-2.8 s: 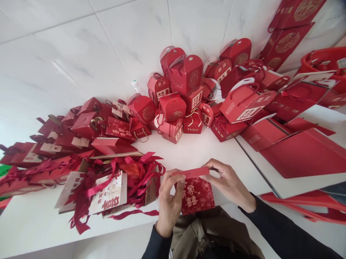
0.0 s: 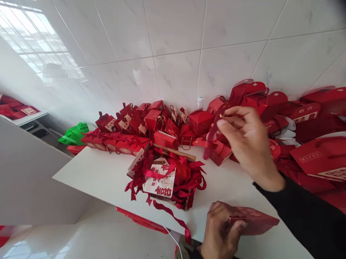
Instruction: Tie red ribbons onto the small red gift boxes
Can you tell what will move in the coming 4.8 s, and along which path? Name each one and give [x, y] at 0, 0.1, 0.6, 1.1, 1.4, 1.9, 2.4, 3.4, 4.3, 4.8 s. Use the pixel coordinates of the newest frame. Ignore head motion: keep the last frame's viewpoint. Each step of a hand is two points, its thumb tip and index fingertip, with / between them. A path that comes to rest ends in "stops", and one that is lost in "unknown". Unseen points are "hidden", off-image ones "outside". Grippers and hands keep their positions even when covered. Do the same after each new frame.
red floral-patterned gift box: [251, 220] [252, 220] [248, 214] [250, 214] [238, 194] [244, 193] stops
dark red ribbon strap: [211, 137] [237, 152] [261, 165] [285, 169] [309, 218] outside outside [339, 244] [323, 238] [330, 241]
left hand: [247, 222]/[249, 220] [246, 221]/[249, 220] [241, 215]/[247, 214] [242, 215]/[247, 214] [234, 202]/[236, 198] [266, 229]/[276, 223] [289, 233]/[281, 241] [293, 239]/[284, 246] [288, 243]/[290, 249] [291, 248]/[293, 247]
right hand: [220, 123]/[224, 116] [239, 135]/[241, 124] [263, 163]/[264, 155] [293, 160]/[295, 153] [305, 193]/[308, 176] [294, 228]/[287, 206] [302, 250]/[291, 237] [307, 252]/[312, 250] [302, 251]/[303, 248] [300, 252]/[301, 249]

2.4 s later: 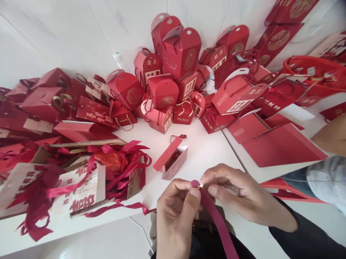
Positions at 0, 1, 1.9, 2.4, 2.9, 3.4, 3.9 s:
dark red ribbon strap: [215, 216] [229, 170] [222, 170] [225, 170] [217, 165] [210, 174] [232, 162]
left hand: [197, 187]/[197, 191] [203, 186]/[201, 191] [202, 188]/[204, 190] [205, 190]/[206, 188] [207, 195]/[212, 189] [205, 201]/[214, 201] [179, 179]/[163, 162]
right hand: [209, 191]/[201, 186] [213, 187]/[214, 186] [211, 188]/[210, 186] [210, 190]/[210, 187] [218, 187]/[215, 187] [218, 197]/[214, 200] [218, 188]/[219, 188]

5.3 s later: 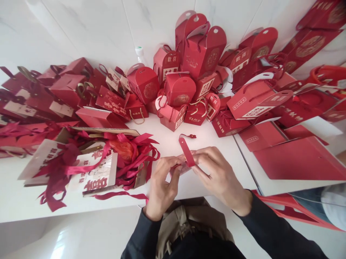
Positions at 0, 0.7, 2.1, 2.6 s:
red floral-patterned gift box: [183, 163] [193, 174] [190, 177] [194, 176]
dark red ribbon strap: [187, 152] [203, 170] [207, 177] [207, 189]
left hand: [178, 166]/[183, 164] [197, 184]/[201, 182] stops
right hand: [193, 162]/[189, 164] [208, 169]/[200, 153] [197, 176]/[194, 176] [208, 190]/[195, 175]

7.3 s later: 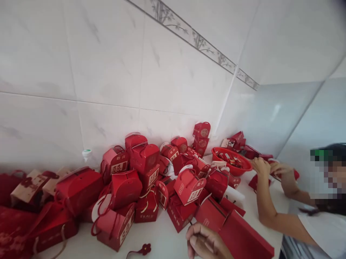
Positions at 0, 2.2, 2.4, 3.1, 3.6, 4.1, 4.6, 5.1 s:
red ribbon strap with flower end: [139, 251] [139, 251] [139, 251] [139, 251] [158, 230] [167, 237] outside outside
plain red gift box with gold emblem: [244, 237] [244, 237] [252, 243] outside outside outside outside outside
right hand: [190, 236]/[186, 246] [228, 222]/[223, 206] [250, 232]/[244, 221] outside [160, 240]/[163, 231] [167, 246]/[169, 241] outside outside

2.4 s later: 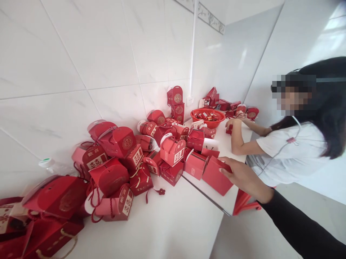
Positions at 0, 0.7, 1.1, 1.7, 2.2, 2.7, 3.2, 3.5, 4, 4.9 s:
red ribbon strap with flower end: [155, 191] [155, 191] [156, 194] [164, 196] [176, 209] [202, 234] outside outside outside outside
plain red gift box with gold emblem: [218, 175] outside outside outside outside outside outside outside outside outside
right hand: [220, 167]/[217, 161] [160, 224]/[156, 218] [159, 201]/[160, 194] [166, 201]/[167, 198] [177, 214]/[178, 211] [205, 253]/[205, 248] outside outside outside outside

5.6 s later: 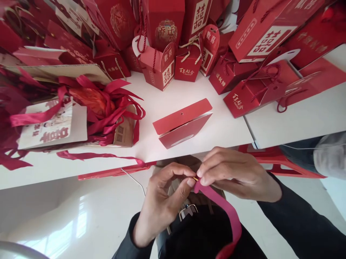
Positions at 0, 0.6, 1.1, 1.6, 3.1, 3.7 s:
red ribbon strap with flower end: [224, 210] [197, 160] [213, 149] [196, 167] [192, 152] [243, 145]
left hand: [194, 179]/[196, 177] [196, 166]/[198, 171] [198, 160]/[200, 166] [204, 171]/[197, 173] [199, 164]/[194, 168] [171, 152]/[172, 139]
right hand: [205, 182]/[203, 187] [201, 175]/[200, 169] [205, 168]/[205, 165] [202, 173]/[200, 171] [200, 163]/[195, 163] [228, 160]/[231, 159]

